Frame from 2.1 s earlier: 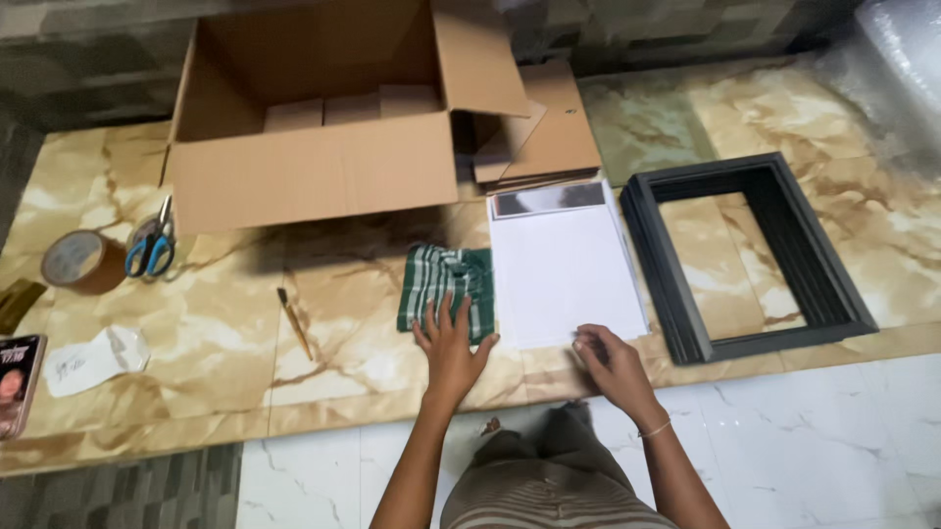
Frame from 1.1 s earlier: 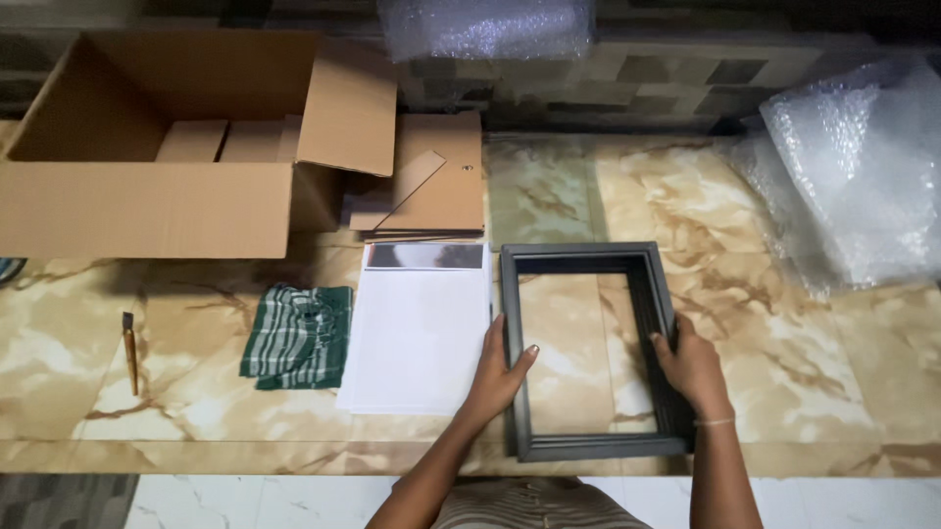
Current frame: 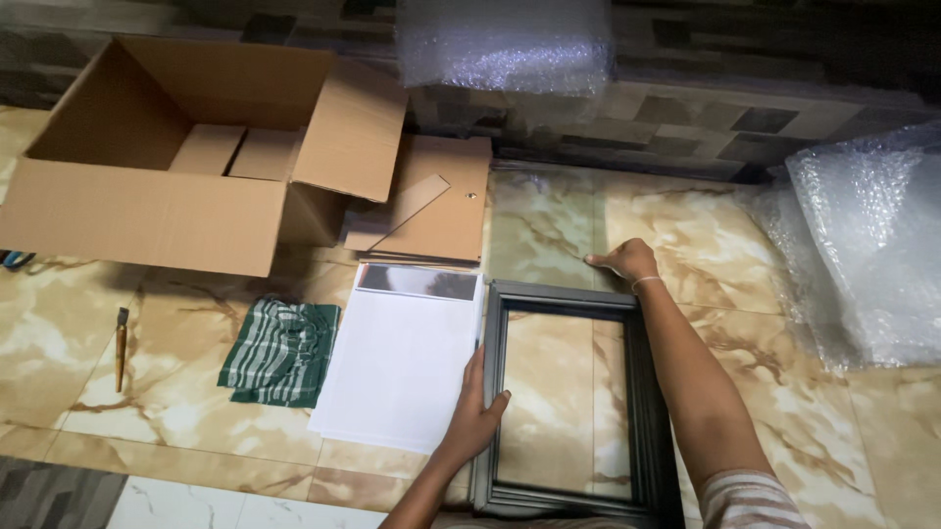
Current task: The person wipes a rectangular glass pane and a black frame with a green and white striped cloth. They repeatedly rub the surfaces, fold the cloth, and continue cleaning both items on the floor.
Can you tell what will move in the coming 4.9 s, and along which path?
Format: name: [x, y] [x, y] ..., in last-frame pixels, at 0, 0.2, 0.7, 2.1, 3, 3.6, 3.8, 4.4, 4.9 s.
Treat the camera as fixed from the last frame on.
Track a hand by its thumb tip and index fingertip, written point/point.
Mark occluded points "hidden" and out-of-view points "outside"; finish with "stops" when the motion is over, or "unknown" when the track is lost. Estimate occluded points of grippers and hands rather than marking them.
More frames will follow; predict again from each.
green and white striped cloth: [281, 351] [281, 351] [281, 351] [281, 351] [281, 351] [281, 351] [281, 351] [338, 325] [545, 301]
clear rectangular glass pane: [545, 225] [545, 225] [543, 227] [555, 209] [467, 375] [325, 400] [297, 406] [314, 410] [379, 408]
stack of black picture frames: [570, 400] [572, 401] [572, 399] [572, 401] [590, 403] stops
left hand: [504, 394]/[481, 347] [504, 394]/[480, 348] [505, 393]/[481, 348] [503, 388]/[480, 345] [398, 363]/[410, 330] [238, 386]/[266, 356] [227, 377]/[256, 349] [245, 374]/[277, 344] [307, 376]/[335, 346]
right hand: [585, 261]/[627, 260] [588, 260]/[615, 264] [594, 260]/[621, 260] [628, 234]/[628, 224] [548, 411]/[553, 390] [397, 382]/[404, 363] [298, 381]/[323, 333] [359, 349]/[381, 323] [549, 337]/[547, 315]

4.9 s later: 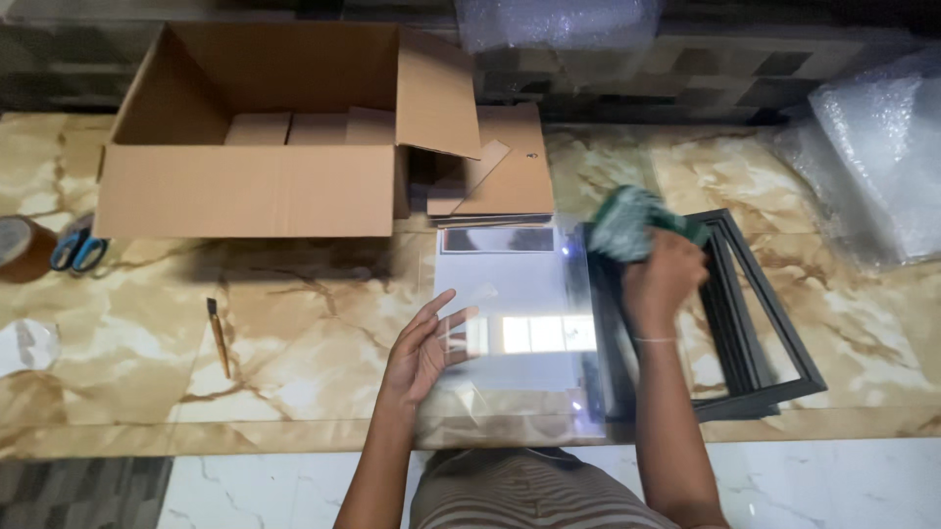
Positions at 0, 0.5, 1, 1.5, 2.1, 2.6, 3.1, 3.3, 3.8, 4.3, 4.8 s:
green and white striped cloth: [641, 228] [656, 306] [713, 264] [584, 256] [579, 216] [577, 192] [570, 200] [561, 234] [644, 197] [666, 253] [645, 251]
clear rectangular glass pane: [509, 341] [556, 336] [576, 319] [585, 308] [588, 283] [593, 269] [585, 272] [577, 279] stops
left hand: [436, 321]/[451, 294] [474, 319]/[481, 295] [499, 314]/[506, 296] [521, 299]/[527, 277] [522, 290]/[532, 271] [535, 293]/[546, 272] [527, 296]/[535, 272] [520, 299]/[526, 284] [518, 290]/[527, 263] [508, 282]/[517, 254] [506, 281]/[516, 253]
right hand: [642, 262]/[639, 242] [655, 308]/[652, 305] [698, 296]/[735, 254] [579, 321]/[547, 270] [566, 283]/[541, 225] [562, 259]/[542, 201] [560, 266]/[536, 208] [561, 298]/[527, 242] [618, 256]/[627, 204] [676, 267]/[674, 263] [628, 305]/[627, 256]

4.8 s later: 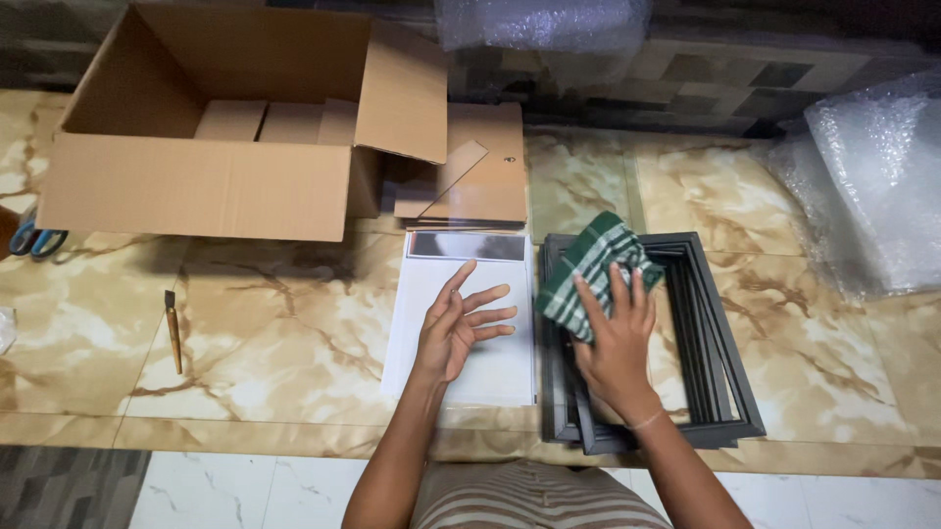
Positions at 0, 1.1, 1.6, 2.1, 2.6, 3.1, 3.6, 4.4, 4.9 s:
green and white striped cloth: [598, 273] [548, 285] [534, 232] [571, 247] [573, 248] [549, 314] [512, 305] [547, 318] [522, 254]
clear rectangular glass pane: [529, 294] [528, 291] [538, 293] [529, 292] [522, 289] [508, 286] [509, 287] [507, 289] [513, 297]
left hand: [457, 294]/[472, 265] [465, 295]/[479, 274] [487, 304]/[497, 295] [468, 295]/[480, 267] [456, 292]/[465, 260] [439, 279]/[449, 247] [436, 282]/[445, 257] [437, 284]/[447, 255] [457, 286]/[470, 264]
right hand: [583, 326]/[583, 276] [536, 348]/[504, 298] [519, 305]/[489, 250] [540, 312]/[529, 255] [544, 317]/[531, 255] [535, 374]/[512, 321] [502, 371]/[474, 311] [527, 384]/[503, 333] [510, 324]/[479, 271]

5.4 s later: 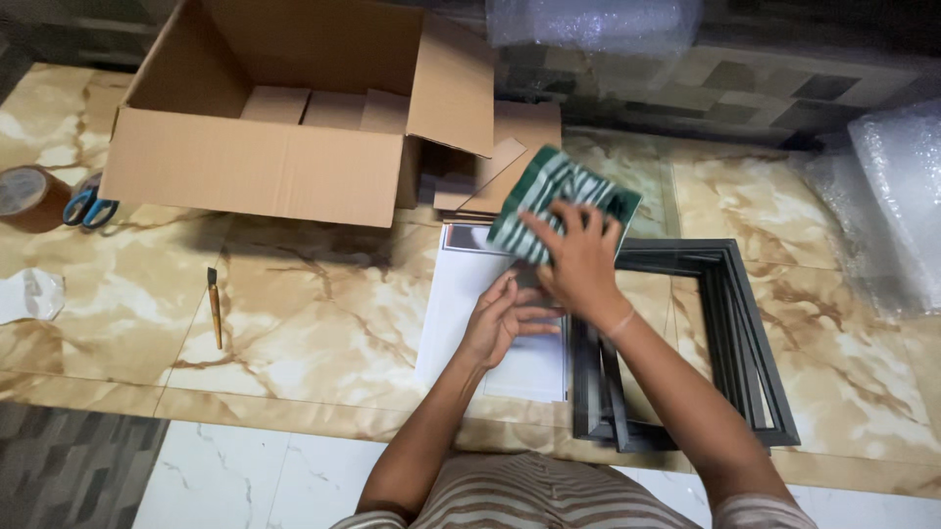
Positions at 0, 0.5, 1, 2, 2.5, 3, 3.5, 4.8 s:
green and white striped cloth: [563, 209] [561, 219] [564, 225] [588, 310] [650, 302] [616, 271] [581, 272] [542, 314]
clear rectangular glass pane: [562, 291] [559, 294] [560, 292] [558, 293] [570, 303] [566, 310] [560, 309] [540, 322]
left hand: [513, 285]/[524, 269] [513, 285]/[524, 265] [514, 283]/[524, 262] [497, 270]/[507, 247] [509, 281]/[520, 262] [507, 286]/[516, 270] [507, 285]/[515, 269] [465, 275]/[515, 268]
right hand: [542, 267]/[522, 217] [539, 264]/[522, 214] [541, 268]/[531, 216] [562, 364]/[553, 313] [634, 328]/[638, 290] [587, 304]/[581, 268] [558, 308]/[546, 267] [526, 359]/[510, 320]

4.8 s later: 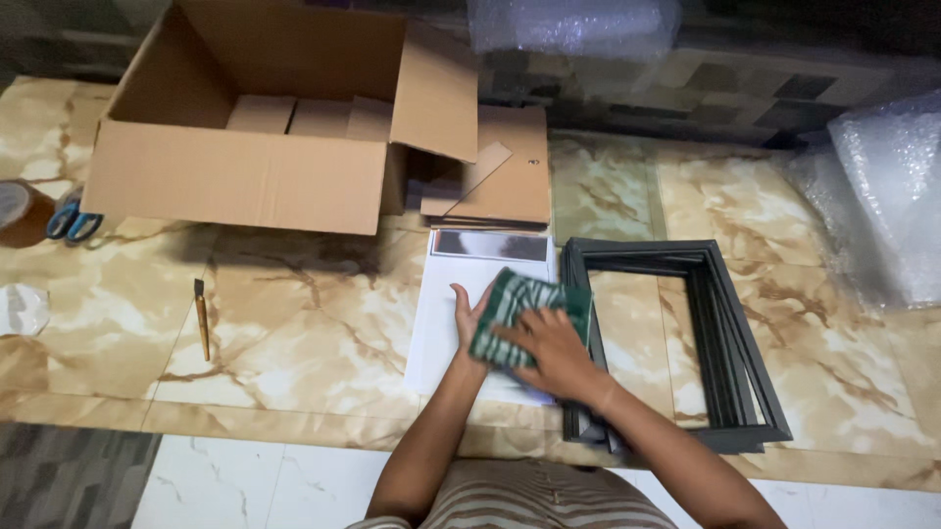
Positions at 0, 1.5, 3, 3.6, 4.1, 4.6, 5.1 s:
green and white striped cloth: [531, 319] [585, 338] [616, 315] [599, 266] [577, 237] [529, 266] [611, 268]
left hand: [453, 281]/[504, 273] [482, 276]/[504, 266] [468, 266]/[491, 257] [475, 271]/[497, 263] [476, 275]/[497, 266] [485, 282]/[507, 286] [479, 276]/[499, 267]
right hand: [515, 364]/[498, 326] [575, 388]/[553, 358] [600, 350]/[585, 324] [562, 271]/[567, 243] [544, 255]/[545, 222] [510, 301]/[494, 261] [574, 281]/[581, 245]

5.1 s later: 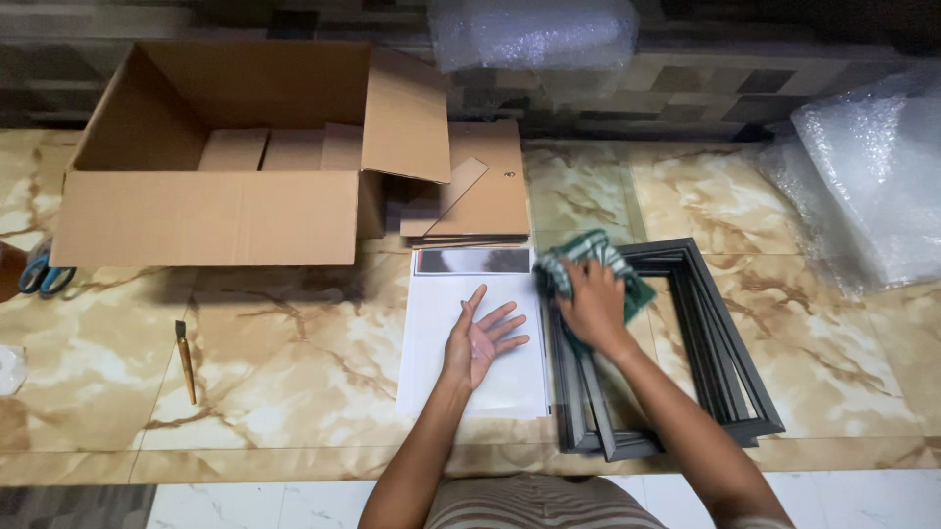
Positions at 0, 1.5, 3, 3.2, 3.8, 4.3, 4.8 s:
green and white striped cloth: [594, 281] [605, 263] [515, 305] [563, 325] [554, 344] [540, 347] [643, 311]
clear rectangular glass pane: [526, 335] [529, 336] [523, 339] [525, 344] [526, 343] [529, 343] [548, 341]
left hand: [465, 299]/[485, 287] [463, 300]/[487, 286] [468, 301]/[493, 291] [451, 303]/[492, 290] [450, 304]/[493, 292] [487, 306]/[491, 290] [488, 310]/[494, 290]
right hand: [560, 296]/[563, 260] [570, 276]/[575, 244] [491, 339]/[488, 296] [538, 363]/[523, 319] [533, 394]/[510, 342] [522, 396]/[503, 346] [622, 291]/[632, 275]

